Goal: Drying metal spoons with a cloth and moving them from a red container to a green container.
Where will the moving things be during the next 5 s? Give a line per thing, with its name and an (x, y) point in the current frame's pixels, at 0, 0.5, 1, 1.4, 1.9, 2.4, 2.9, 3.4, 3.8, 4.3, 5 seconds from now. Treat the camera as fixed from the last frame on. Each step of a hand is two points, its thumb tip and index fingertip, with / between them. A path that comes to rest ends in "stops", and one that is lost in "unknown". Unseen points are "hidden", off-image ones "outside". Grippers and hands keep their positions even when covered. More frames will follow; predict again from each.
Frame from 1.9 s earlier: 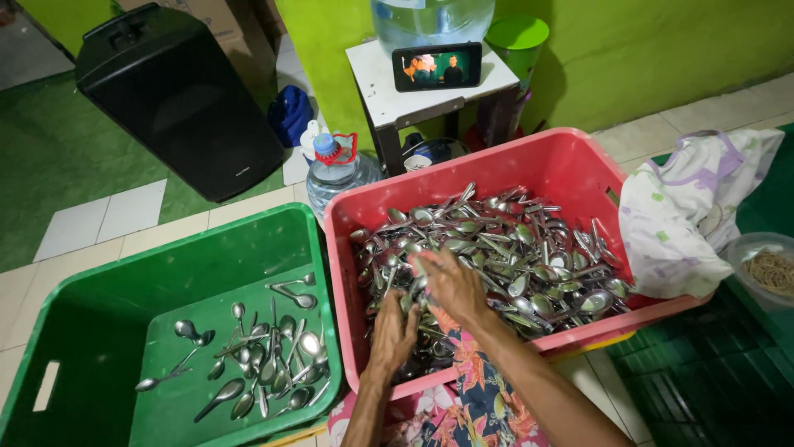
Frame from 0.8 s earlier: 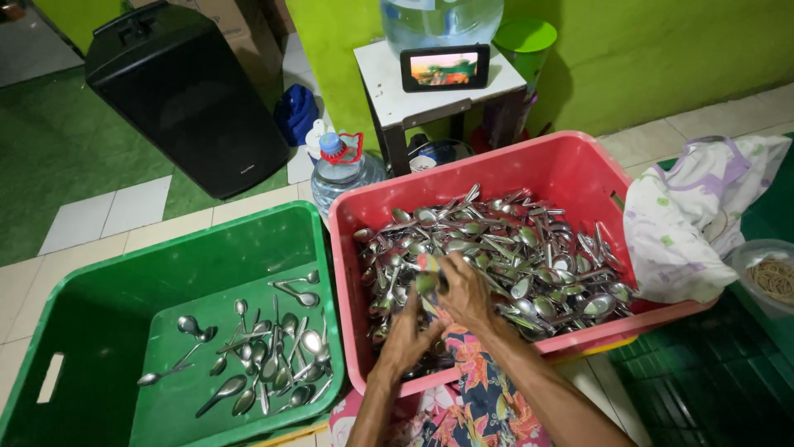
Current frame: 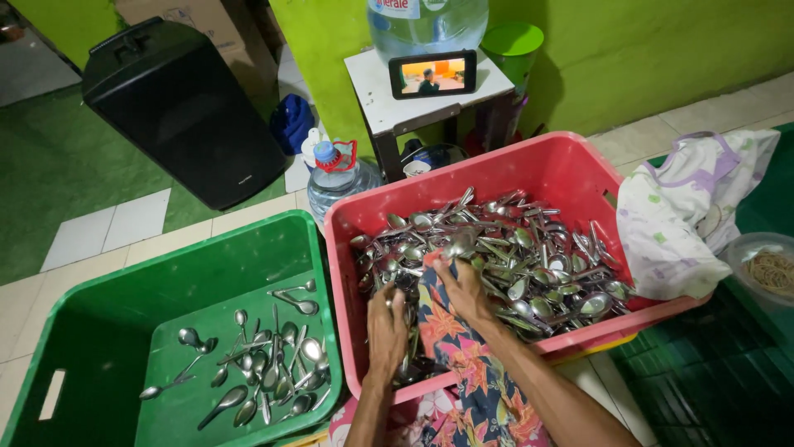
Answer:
floral cloth: (462, 354) (459, 353) (470, 362) (469, 361) (470, 362) (477, 357) (476, 357) (472, 372) (470, 364) (475, 351) (471, 368)
bunch of metal spoons: (407, 296) (410, 301) (410, 298) (415, 296) (421, 294) (431, 286) (400, 281) (410, 297) (419, 290) (411, 275) (412, 293)
left hand: (399, 292)/(394, 285) (411, 313)/(412, 312) (396, 297)/(407, 306) (408, 302)/(412, 314) (413, 303)/(415, 318) (411, 305)/(417, 320) (391, 298)/(399, 310) (406, 303)/(409, 308) (412, 304)/(413, 313) (395, 298)/(406, 302) (408, 304)/(409, 305)
right hand: (439, 259)/(443, 275) (413, 285)/(421, 291) (436, 275)/(437, 260) (430, 274)/(440, 264) (440, 267)/(453, 259) (466, 252)/(479, 250) (465, 253)/(469, 250) (425, 283)/(414, 267) (447, 265)/(443, 253) (468, 251)/(473, 244) (424, 276)/(430, 264)

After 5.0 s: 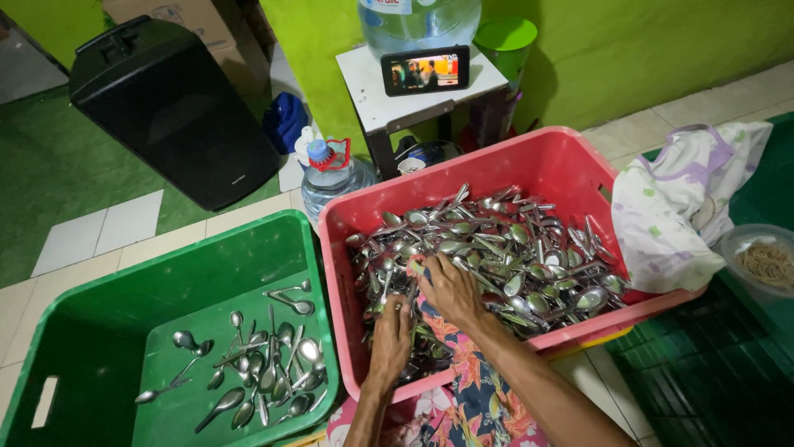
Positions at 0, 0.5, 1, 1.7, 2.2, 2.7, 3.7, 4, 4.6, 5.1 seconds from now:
floral cloth: (469, 366) (469, 366) (471, 351) (468, 361) (473, 371) (477, 386) (475, 365) (477, 376) (469, 375) (463, 365)
bunch of metal spoons: (408, 293) (413, 294) (418, 277) (417, 273) (392, 283) (387, 280) (381, 289) (390, 289) (371, 290) (364, 273)
left hand: (405, 304)/(406, 305) (407, 304)/(410, 307) (403, 302)/(408, 308) (408, 303)/(408, 309) (379, 276)/(405, 270) (377, 277)/(398, 272) (357, 276)/(365, 282) (382, 286)/(387, 289) (356, 280)/(364, 294) (385, 279)/(400, 283)
right hand: (420, 276)/(426, 263) (428, 270)/(442, 258) (456, 249)/(453, 247) (419, 286)/(421, 269) (404, 303)/(403, 303) (408, 321)/(395, 279) (414, 298)/(415, 293) (415, 279)/(431, 242) (424, 292)/(429, 259) (403, 298)/(410, 279)

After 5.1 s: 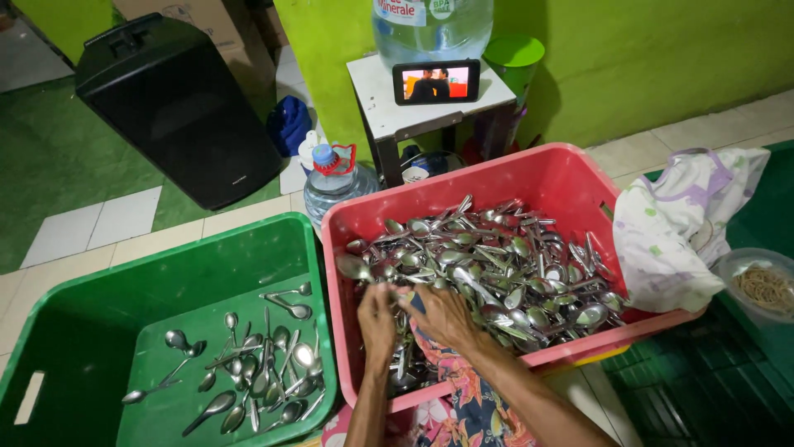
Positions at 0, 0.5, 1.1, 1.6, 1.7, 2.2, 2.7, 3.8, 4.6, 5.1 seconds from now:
floral cloth: (462, 375) (465, 369) (467, 361) (469, 361) (469, 358) (467, 356) (466, 363) (465, 369) (466, 373) (468, 364)
bunch of metal spoons: (366, 278) (413, 293) (350, 274) (284, 302) (291, 327) stops
bunch of metal spoons: hidden hidden hidden hidden hidden hidden (364, 255) (407, 298) (405, 296) (402, 284)
left hand: (387, 285)/(401, 290) (406, 298)/(411, 316) (342, 303)/(357, 302) (294, 294)/(278, 302) (337, 274)/(331, 268) (373, 269)/(369, 275) (366, 267)/(356, 266) (405, 308)/(408, 320) (400, 308)/(403, 320) (383, 305)/(394, 311)
right hand: (404, 305)/(412, 286) (427, 283)/(438, 259) (454, 255)/(458, 257) (447, 257)/(453, 253) (446, 257)/(451, 257) (443, 261)/(450, 256) (439, 264)/(446, 260) (424, 283)/(420, 259) (440, 274)/(440, 247) (448, 268)/(450, 246)

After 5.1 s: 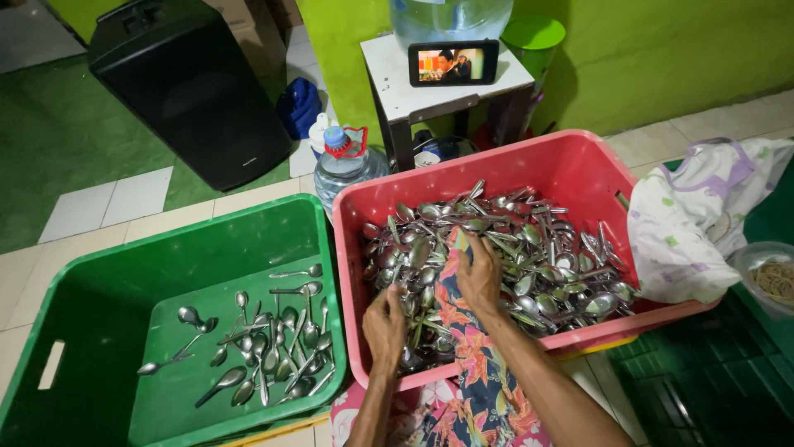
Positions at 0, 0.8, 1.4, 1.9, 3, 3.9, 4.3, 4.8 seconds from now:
floral cloth: (475, 348) (475, 358) (472, 340) (473, 349) (474, 363) (471, 369) (470, 364) (473, 371)
bunch of metal spoons: (412, 267) (417, 286) (420, 264) (428, 282) (381, 270) (396, 259) (409, 290) (401, 291)
left hand: (393, 287)/(403, 294) (414, 297)/(415, 298) (406, 291)/(413, 300) (443, 298)/(407, 271) (383, 263)/(395, 255) (385, 268)/(404, 271) (404, 289)/(416, 308) (408, 297)/(402, 293)
right hand: (458, 252)/(461, 230) (438, 271)/(437, 253) (472, 242)/(467, 240) (455, 245)/(445, 245) (434, 262)/(439, 237) (423, 279)/(421, 259) (431, 264)/(416, 250) (418, 289)/(405, 273)

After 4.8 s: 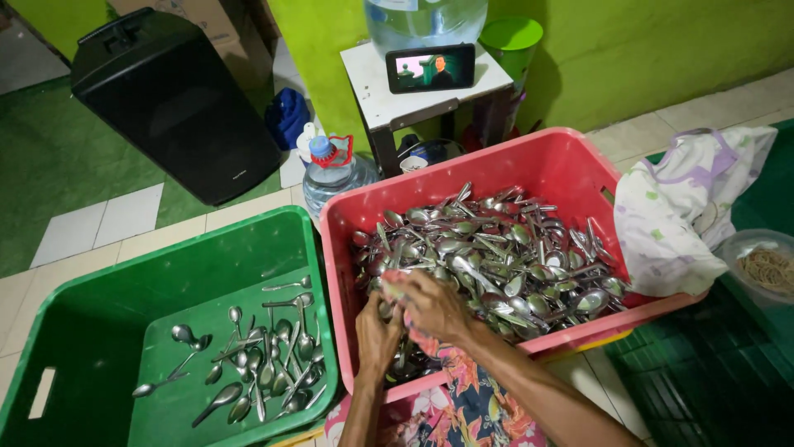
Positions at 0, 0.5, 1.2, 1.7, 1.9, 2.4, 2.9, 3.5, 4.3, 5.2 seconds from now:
floral cloth: (465, 375) (467, 356) (461, 353) (459, 350) (472, 349) (455, 352) (452, 355) (456, 363) (455, 349) (458, 369)
bunch of metal spoons: (391, 298) (411, 287) (415, 273) (419, 297) (406, 287) (417, 265) (389, 251) (374, 266) (382, 269) (369, 272)
left hand: (398, 303)/(392, 300) (406, 315)/(404, 318) (398, 299)/(406, 317) (408, 313)/(415, 328) (395, 303)/(412, 307) (408, 286)/(402, 272) (384, 253)/(393, 250) (371, 251)/(388, 237) (381, 254)/(394, 239) (362, 260)/(379, 248)
right hand: (407, 295)/(394, 280) (443, 255)/(433, 241) (437, 257)/(428, 271) (444, 248)/(435, 257) (479, 236)/(469, 256) (413, 253)/(409, 255) (399, 273)/(405, 281) (398, 277)/(393, 263) (431, 241)/(419, 251) (395, 300)/(388, 290)

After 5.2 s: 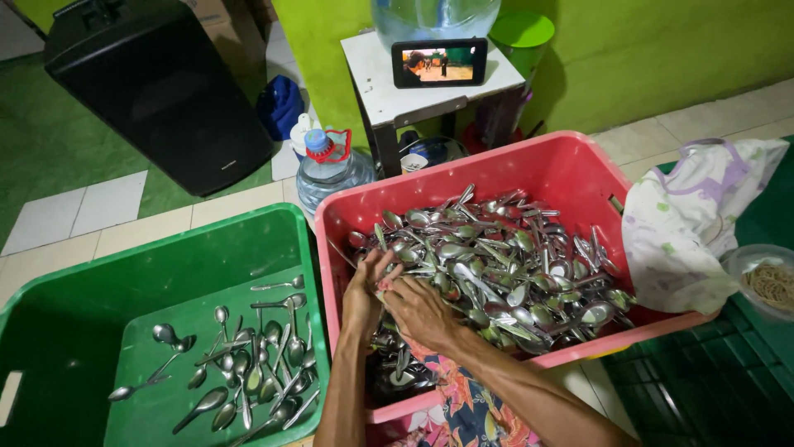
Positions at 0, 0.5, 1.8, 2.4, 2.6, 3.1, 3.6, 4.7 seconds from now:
floral cloth: (459, 382) (457, 378) (448, 364) (451, 360) (457, 358) (465, 379) (462, 371) (454, 368)
bunch of metal spoons: (367, 276) (386, 257) (386, 248) (406, 277) (422, 277) (391, 284) (395, 285) (352, 260)
left hand: (360, 262)/(378, 250) (388, 266)/(397, 256) (393, 268)/(397, 271) (407, 280)/(411, 299) (410, 286)/(410, 306) (391, 283)/(399, 286) (394, 290)/(401, 296) (363, 267)/(382, 274)
right hand: (395, 308)/(388, 296) (396, 290)/(398, 263) (422, 258)/(416, 265) (423, 257)/(413, 262) (448, 244)/(437, 248) (408, 285)/(395, 266) (426, 276)/(418, 250) (405, 280)/(410, 275)

